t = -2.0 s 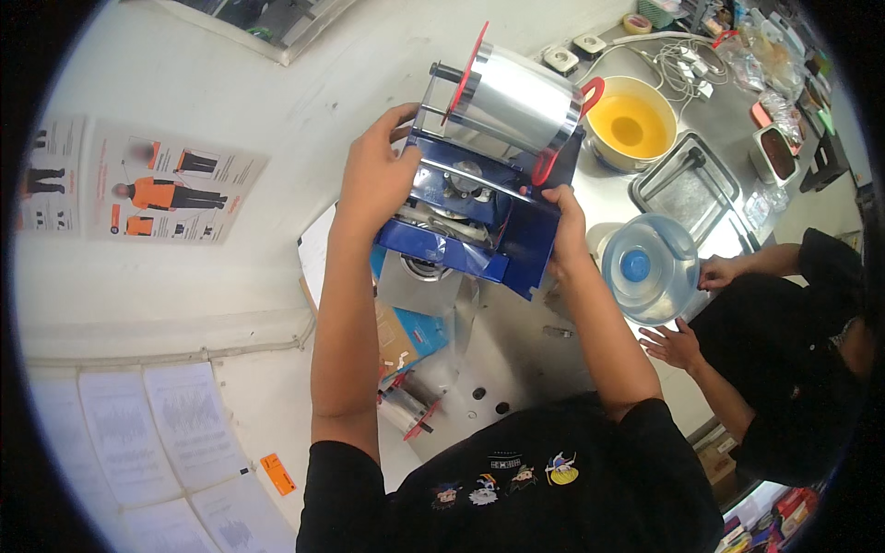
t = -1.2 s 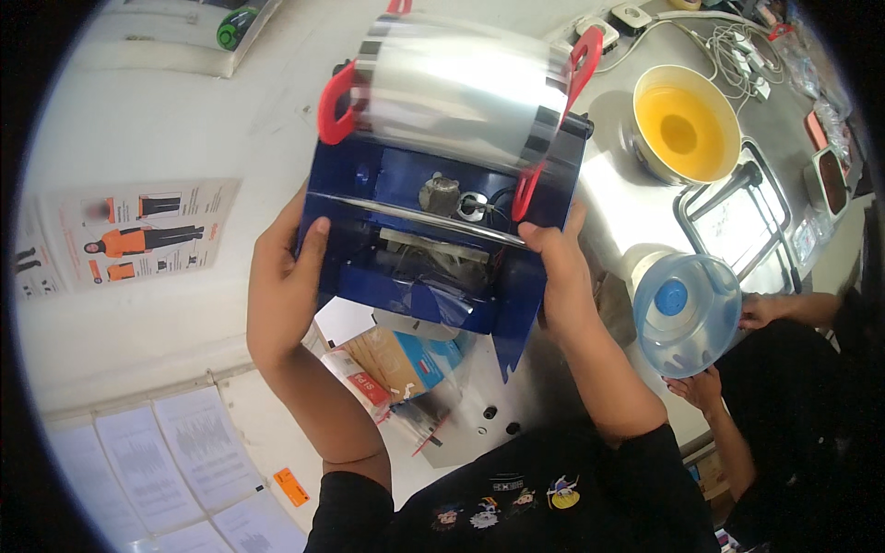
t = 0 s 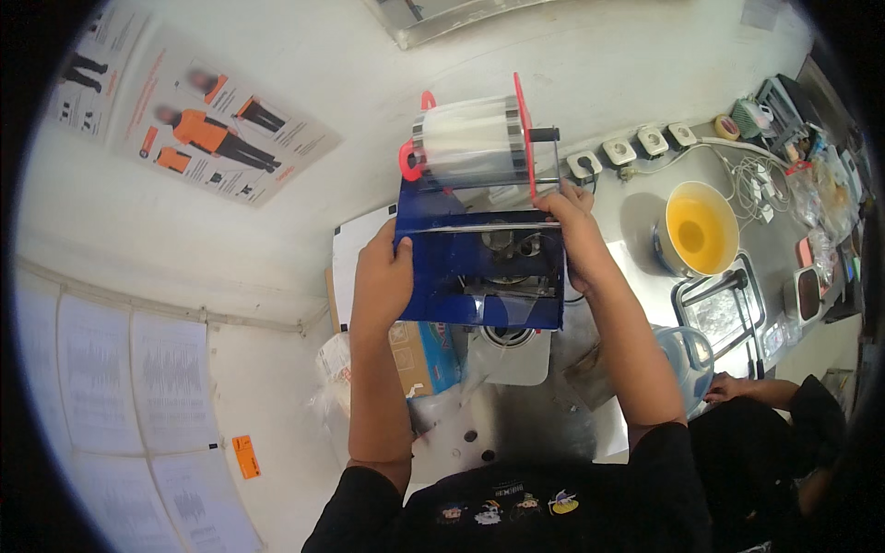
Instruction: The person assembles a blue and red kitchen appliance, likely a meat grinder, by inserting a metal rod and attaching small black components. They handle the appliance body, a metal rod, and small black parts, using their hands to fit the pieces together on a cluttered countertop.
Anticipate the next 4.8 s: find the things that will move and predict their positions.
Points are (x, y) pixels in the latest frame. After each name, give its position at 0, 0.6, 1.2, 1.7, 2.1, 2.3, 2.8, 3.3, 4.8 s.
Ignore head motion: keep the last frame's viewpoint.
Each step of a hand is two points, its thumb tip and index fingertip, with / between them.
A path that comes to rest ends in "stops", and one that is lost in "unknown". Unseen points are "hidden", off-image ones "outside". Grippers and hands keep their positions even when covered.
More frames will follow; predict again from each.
blue and red cup sealer machine: (484, 263) (481, 259) (480, 257) (481, 256) (481, 254) (481, 254) (482, 253) (483, 256) (555, 233)
left hand: (398, 239)/(398, 217) (492, 265)/(489, 236) (498, 269)/(495, 234) (499, 269)/(498, 231) (503, 268)/(497, 231) (507, 270)/(497, 233) (503, 257)/(502, 234) (492, 230)/(494, 223) (402, 320)/(399, 284)
right hand: (539, 198)/(543, 184) (539, 194)/(550, 181) (543, 191)/(541, 186) (544, 194)/(537, 190) (544, 195)/(533, 190) (549, 191)/(537, 188) (543, 191)/(533, 186) (545, 190)/(535, 186) (619, 258)/(609, 237)

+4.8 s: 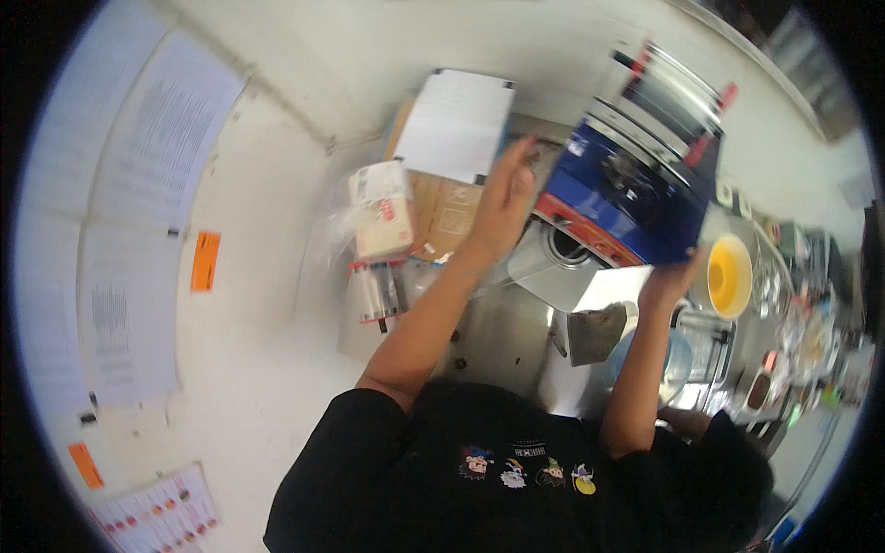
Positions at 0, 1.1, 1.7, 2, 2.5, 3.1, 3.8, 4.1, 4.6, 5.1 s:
blue and red cup sealer machine: (622, 200) (661, 199) (656, 219) (649, 221) (623, 207) (631, 204) (635, 213) (628, 225) (644, 229) (643, 235)
sealing film roll with red holders: (673, 100) (673, 100) (673, 100) (682, 111) (659, 102) (590, 90) (544, 170) (543, 198) (543, 195) (532, 202)
left hand: (532, 174)/(527, 143) (400, 332)/(407, 323) (475, 262)/(484, 242) (629, 119)/(589, 92) (602, 149)/(592, 126) (542, 150)/(543, 152) (521, 205)/(540, 220) (514, 226)/(535, 237) (497, 226)/(493, 220) (498, 238)/(507, 236)
right hand: (690, 250)/(686, 230) (607, 306)/(612, 297) (638, 322)/(628, 326) (646, 322)/(634, 333) (644, 321)/(630, 330) (735, 280)/(725, 292) (754, 214)/(758, 228) (723, 194)/(726, 202) (736, 231)/(729, 226) (718, 272)/(691, 259)

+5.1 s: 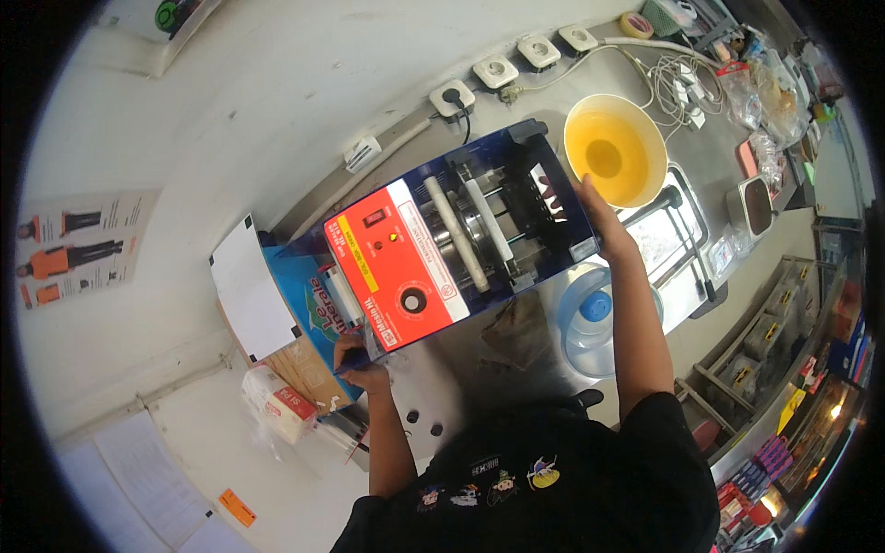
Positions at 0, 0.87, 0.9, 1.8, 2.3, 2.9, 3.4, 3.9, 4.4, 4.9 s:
blue and red cup sealer machine: (449, 246) (452, 251) (447, 256) (482, 224) (471, 243) (470, 242) (457, 264) (469, 303) (473, 282) (465, 329)
left hand: (341, 374)/(360, 343) (349, 366)/(380, 359) (355, 361)/(385, 355) (469, 287)/(474, 285) (471, 291)/(475, 292) (467, 292)/(471, 295) (382, 343)/(394, 338) (422, 336)/(429, 331) (455, 300)/(455, 289) (442, 308)/(442, 305)
right hand: (586, 174)/(546, 184) (570, 163)/(567, 129) (569, 168)/(571, 125) (468, 219)/(524, 106) (384, 315)/(449, 157) (415, 253)/(460, 122) (814, 221)/(753, 141) (705, 476)/(768, 324) (476, 485)/(532, 377) outside/(766, 483)

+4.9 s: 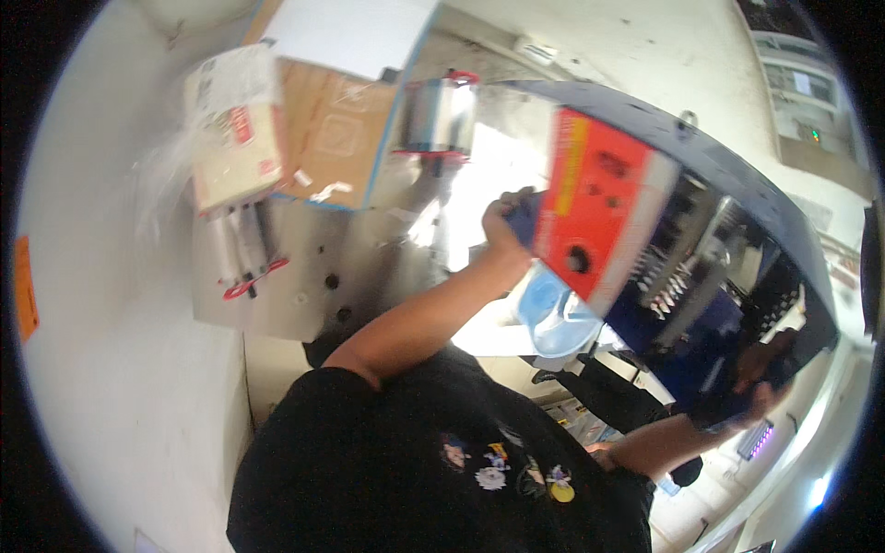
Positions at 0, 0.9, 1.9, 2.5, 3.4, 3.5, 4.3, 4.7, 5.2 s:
blue and red cup sealer machine: (664, 249) (661, 272) (628, 213) (604, 219) (573, 173) (561, 170) (538, 161) (524, 151) (538, 171)
left hand: (510, 204)/(517, 202) (536, 227)/(543, 225) (485, 128)/(467, 84) (541, 177)/(545, 137) (515, 40)/(530, 0) (519, 30)/outside outside outside/(499, 4) outside/(534, 21)
right hand: (752, 384)/(781, 334) (739, 399)/(764, 366) (669, 334)/(669, 300) (611, 325)/(601, 298) (567, 267)/(554, 240) (545, 265)/(535, 244) (541, 260)/(525, 249) (536, 261)/(528, 250) (515, 266)/(517, 246)

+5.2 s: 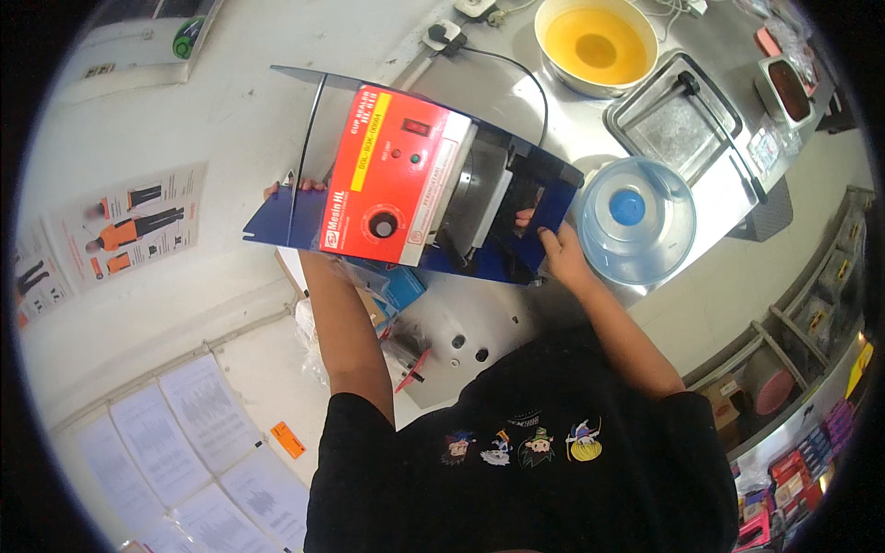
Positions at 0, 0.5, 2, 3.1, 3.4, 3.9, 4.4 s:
blue and red cup sealer machine: (429, 187) (420, 198) (440, 201) (386, 186) (384, 183) (387, 182) (384, 176)
left hand: (274, 189)/(294, 191) (262, 206)/(266, 202) (303, 273)/(290, 280) (256, 210)/(253, 216) (255, 209)/(252, 213) (269, 232)/(263, 236) (244, 213)/(242, 219)
right hand: (542, 229)/(526, 213) (533, 239)/(531, 228) (574, 166)/(551, 155) (461, 345)/(464, 325) (434, 283)/(443, 291) (463, 317)/(460, 314) (413, 276)/(409, 253)

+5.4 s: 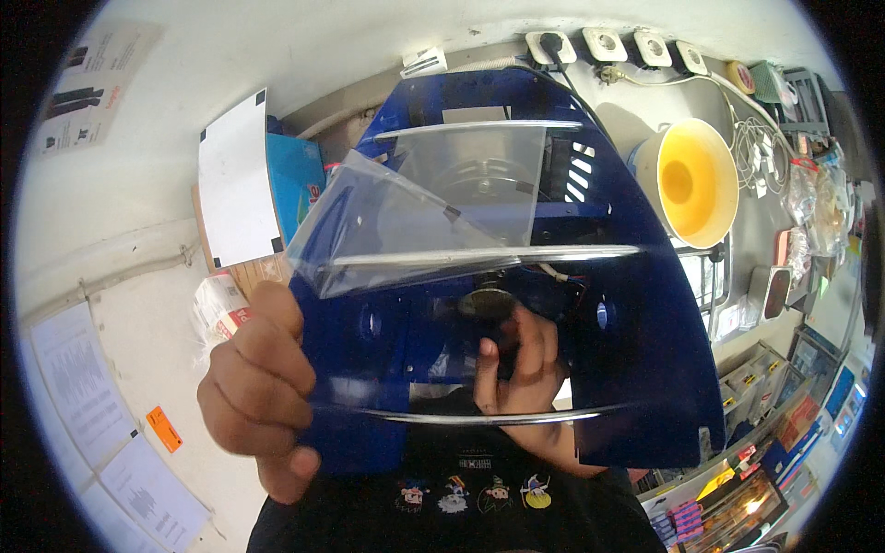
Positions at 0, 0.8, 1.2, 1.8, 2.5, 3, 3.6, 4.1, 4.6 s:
blue and red cup sealer machine: (498, 276) (499, 299) (469, 299) (474, 292) (475, 293) (480, 294) (485, 264) (491, 239) (490, 227)
left hand: (325, 460)/(294, 438) (404, 474)/(381, 453) (400, 438)/(363, 367) (394, 419)/(384, 383) (290, 303)/(296, 291) (374, 184)/(413, 192) (297, 219)/(352, 193) (255, 331)/(292, 283) (287, 367)/(323, 278)
right hand: (488, 347)/(514, 306) (542, 375)/(531, 359) (506, 367)/(497, 358) (505, 368)/(498, 367) (591, 209)/(574, 210) (554, 180)/(526, 184) (637, 203)/(595, 189) (669, 280)/(631, 260) (646, 275)/(606, 257)

